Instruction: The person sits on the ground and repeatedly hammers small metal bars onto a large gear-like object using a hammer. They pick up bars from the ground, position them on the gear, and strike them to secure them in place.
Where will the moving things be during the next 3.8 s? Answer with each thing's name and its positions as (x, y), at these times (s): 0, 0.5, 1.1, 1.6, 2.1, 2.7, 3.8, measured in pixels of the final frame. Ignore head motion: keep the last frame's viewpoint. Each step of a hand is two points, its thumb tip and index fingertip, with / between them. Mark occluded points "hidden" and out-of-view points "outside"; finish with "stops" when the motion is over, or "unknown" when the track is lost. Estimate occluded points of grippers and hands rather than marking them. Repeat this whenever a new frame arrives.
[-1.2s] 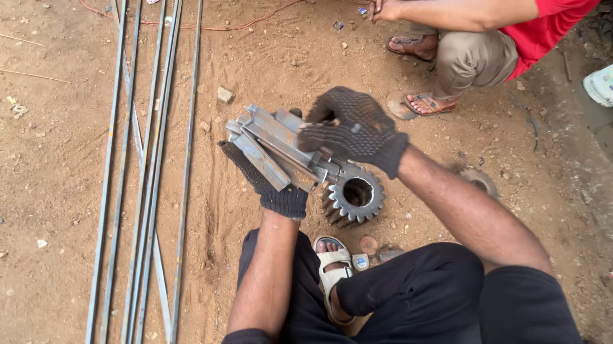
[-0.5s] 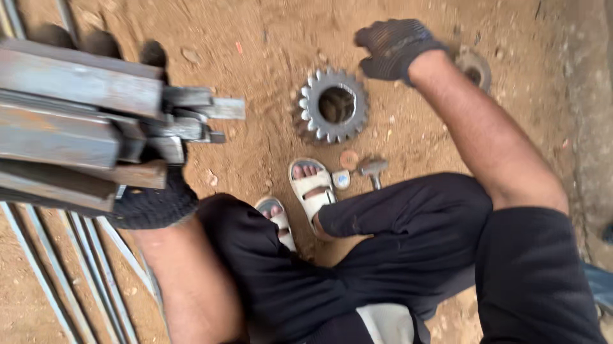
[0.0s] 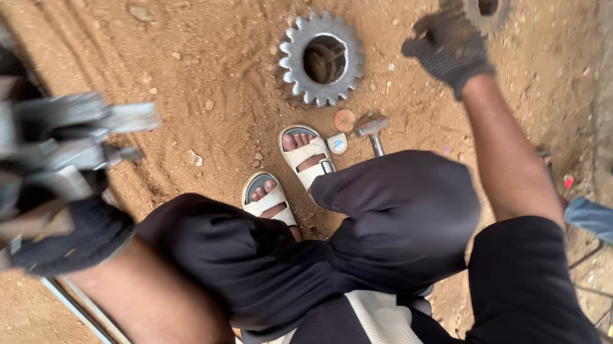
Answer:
bundle of short metal bars: (48, 153) (23, 144) outside outside outside outside (53, 74)
small white tape measure with blue label: (337, 143) (337, 143) (357, 85) outside (115, 42) (125, 87) (210, 104)
left hand: outside outside/(15, 168) outside outside outside outside (80, 114)/(127, 52)
right hand: (400, 45)/(415, 33) (374, 123)/(378, 128) (322, 145)/(325, 126) (364, 43)/outside (36, 228)/outside (259, 219)/(191, 184) (98, 199)/outside

